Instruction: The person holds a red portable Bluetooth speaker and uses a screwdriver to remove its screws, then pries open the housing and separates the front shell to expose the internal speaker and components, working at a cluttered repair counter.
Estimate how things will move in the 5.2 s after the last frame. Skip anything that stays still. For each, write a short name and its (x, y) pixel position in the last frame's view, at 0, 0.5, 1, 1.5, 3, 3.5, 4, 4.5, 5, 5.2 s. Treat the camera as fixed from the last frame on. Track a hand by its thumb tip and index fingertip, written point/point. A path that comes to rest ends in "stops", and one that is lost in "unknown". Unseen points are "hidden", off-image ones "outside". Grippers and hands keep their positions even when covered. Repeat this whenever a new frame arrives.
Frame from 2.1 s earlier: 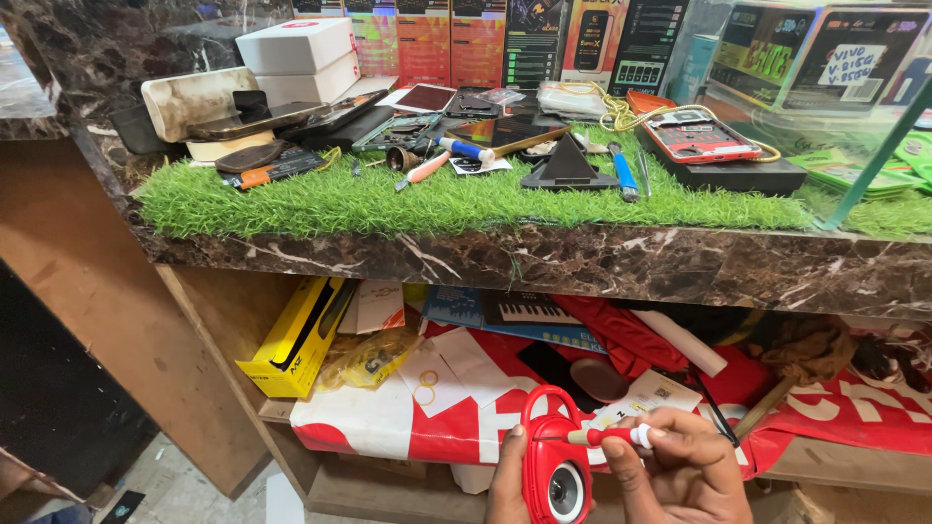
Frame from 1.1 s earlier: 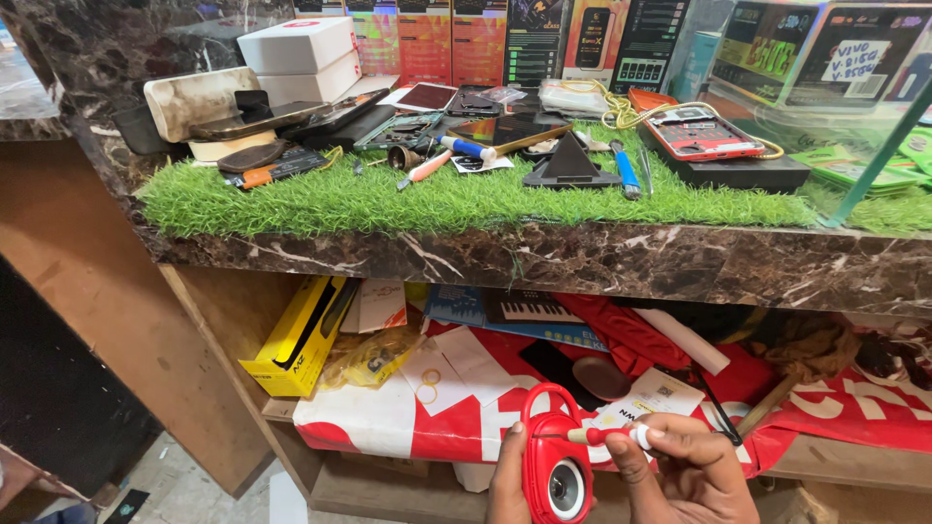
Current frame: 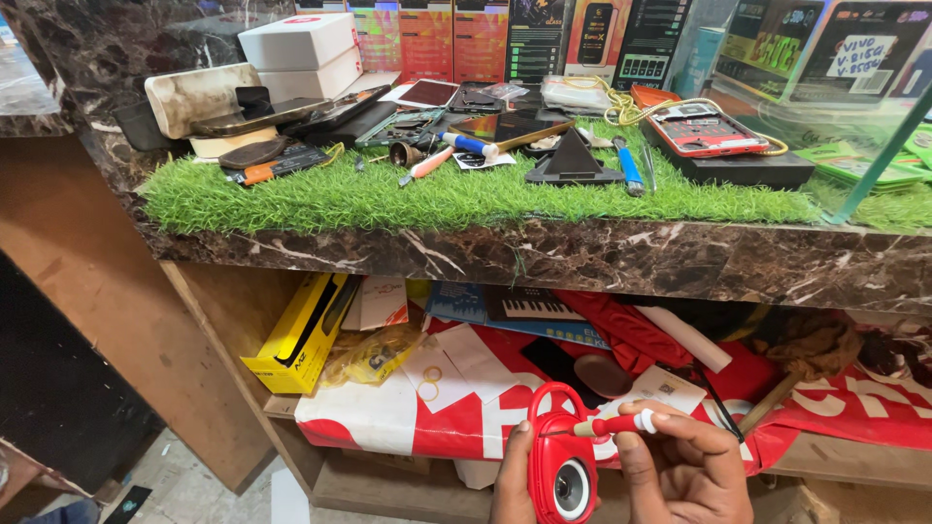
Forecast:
red portable Bluetooth speaker: (561, 466) (564, 465) (564, 468) (566, 473) (563, 476) (562, 473) (556, 472) (554, 477) (573, 504) outside
red screwdriver with white cap: (600, 426) (603, 427) (603, 434) (601, 439) (604, 438) (606, 437) (601, 435) (606, 434) (627, 459) (629, 472)
left hand: (518, 411)/(570, 403) (521, 408)/(580, 405) (521, 413)/(575, 407) (524, 416)/(580, 413) (519, 418)/(578, 417) (516, 416)/(576, 412) (508, 414)/(569, 412) (506, 424)/(558, 420) (540, 461)/(575, 456) (533, 478)/(570, 472)
right hand: (628, 437)/(659, 421) (634, 430)/(667, 418) (628, 437)/(662, 431) (634, 454)/(659, 440) (627, 443)/(666, 429) (638, 449)/(672, 433) (631, 446)/(668, 428) (635, 446)/(675, 428) (661, 464)/(689, 445) (669, 479)/(695, 463)

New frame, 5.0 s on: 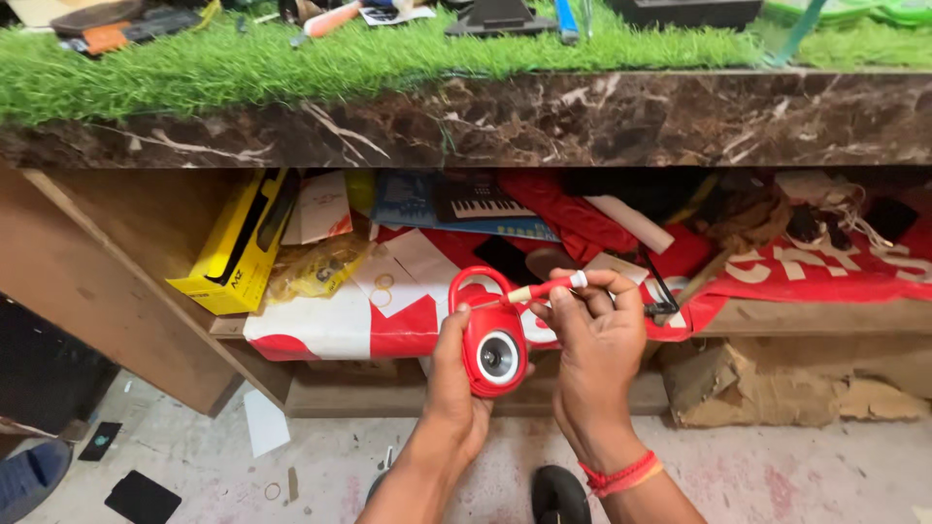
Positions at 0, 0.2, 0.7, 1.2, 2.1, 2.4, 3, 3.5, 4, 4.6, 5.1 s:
red portable Bluetooth speaker: (491, 339) (487, 355) (460, 399) (441, 412) (451, 402) (450, 379) (476, 344) (462, 314) (490, 366) (445, 366) (424, 339)
red screwdriver with white cap: (533, 293) (535, 304) (570, 455) outside outside outside outside outside outside (594, 395) (555, 321)
left hand: (459, 306)/(494, 303) (452, 320)/(489, 315) (420, 365)/(466, 357) (398, 382)/(436, 371) (411, 369)/(455, 361) (409, 344)/(459, 340) (434, 309)/(483, 306) (419, 270)/(473, 274) (453, 331)/(496, 328) (397, 313)/(447, 306) (373, 288)/(431, 284)
right hand: (560, 292)/(585, 274) (567, 303)/(590, 289) (593, 377)/(582, 345) outside outside outside unknown

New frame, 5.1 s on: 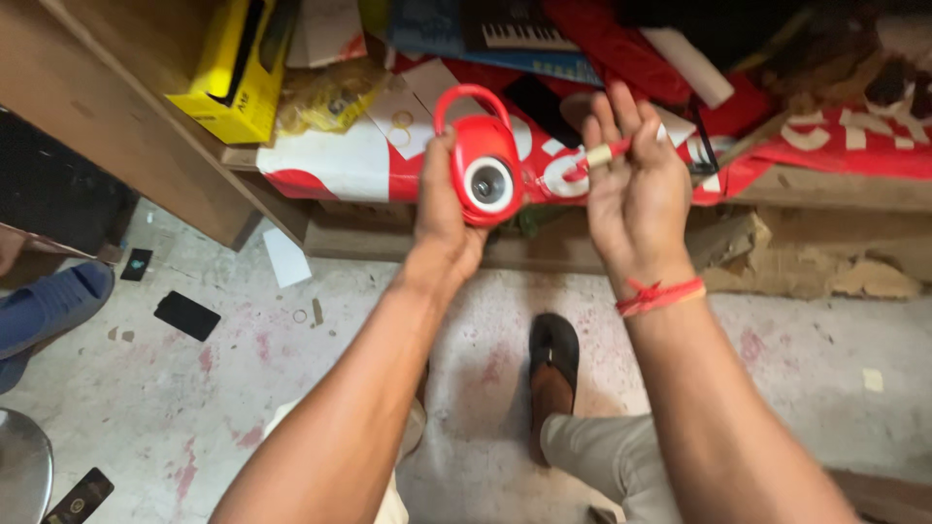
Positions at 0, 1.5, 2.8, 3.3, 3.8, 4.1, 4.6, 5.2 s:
red portable Bluetooth speaker: (485, 164) (521, 175) (484, 158) (486, 156) (489, 157) (491, 155) (485, 161) (476, 161)
red screwdriver with white cap: (606, 153) (640, 155) (588, 162) (596, 156) (583, 166) (575, 169) (554, 185) (545, 180)
left hand: (446, 113)/(493, 115) (483, 139)/(525, 138) (439, 126)/(496, 116) (441, 125)/(499, 115) (443, 125)/(501, 116) (444, 124)/(502, 116) (439, 132)/(494, 122) (430, 132)/(484, 124)
right hand: (660, 81)/(640, 56) (708, 101)/(666, 104) (603, 144)/(614, 128) (615, 143)/(620, 132) (585, 159)/(602, 144) (571, 165)/(592, 147) (536, 196)/(561, 169) (544, 183)/(544, 155)

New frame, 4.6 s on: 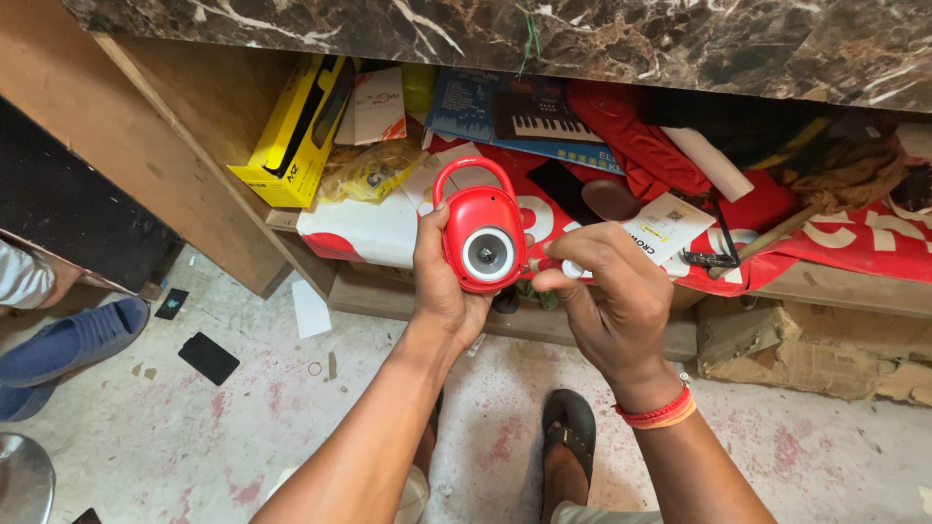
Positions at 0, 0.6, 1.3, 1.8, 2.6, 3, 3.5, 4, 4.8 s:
red screwdriver with white cap: (546, 266) (537, 261) (550, 250) (533, 257) (551, 249) (546, 247) (573, 242) (560, 249) (552, 251)
left hand: (438, 203)/(496, 196) (429, 203)/(487, 198) (425, 204)/(488, 198) (430, 203)/(486, 196) (436, 206)/(494, 196) (429, 208)/(481, 199) (419, 204)/(480, 186) (420, 202)/(481, 184) (427, 201)/(487, 186)
right hand: (527, 277)/(554, 251) (536, 263)/(535, 236) (545, 250)/(565, 220) (542, 258)/(530, 229) (547, 248)/(552, 215) (561, 242)/(593, 227) (583, 246)/(631, 234) (569, 254)/(610, 242) (557, 259)/(593, 248)

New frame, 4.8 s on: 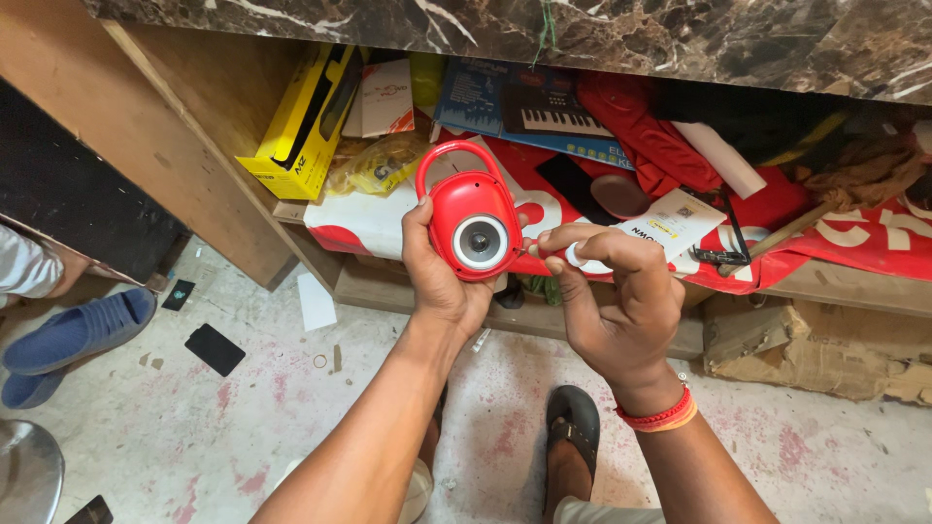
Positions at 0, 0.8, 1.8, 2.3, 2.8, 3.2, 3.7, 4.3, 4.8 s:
left hand: (424, 197)/(485, 182) (427, 200)/(483, 196) (430, 203)/(481, 195) (432, 199)/(481, 191) (431, 200)/(480, 193) (430, 197)/(484, 188) (428, 204)/(477, 194) stops
right hand: (551, 258)/(586, 248) (552, 246)/(563, 250) (560, 239)/(579, 231) (560, 240)/(576, 235) (563, 240)/(578, 234) (567, 240)/(582, 243) (544, 250)/(567, 246) (550, 242)/(564, 240) (539, 246)/(565, 242)

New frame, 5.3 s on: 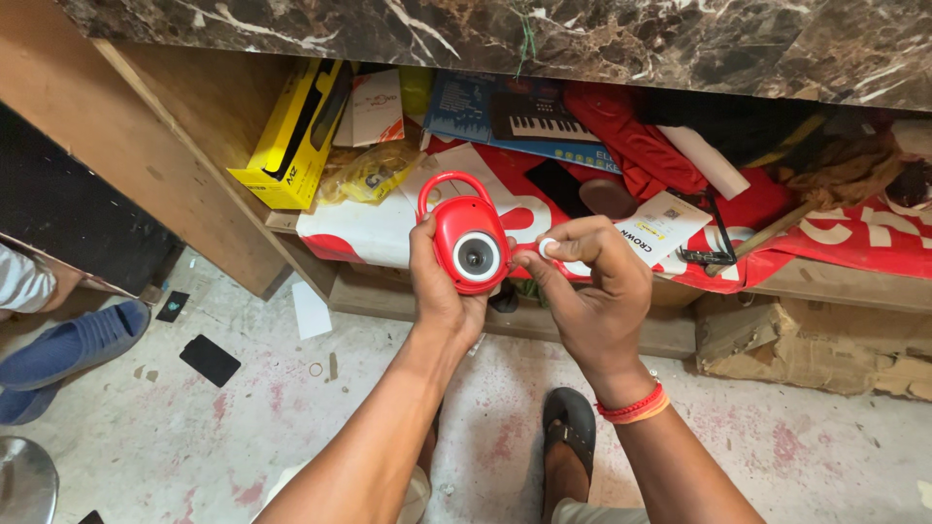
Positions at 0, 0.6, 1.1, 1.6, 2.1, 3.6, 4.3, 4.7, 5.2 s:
right hand: (522, 254)/(559, 256) (532, 249)/(563, 249) (518, 259)/(552, 255) (531, 253)/(544, 248) (534, 249)/(552, 242) (541, 251)/(552, 243) (534, 253)/(561, 238) (542, 244)/(560, 233) (544, 243)/(563, 232)

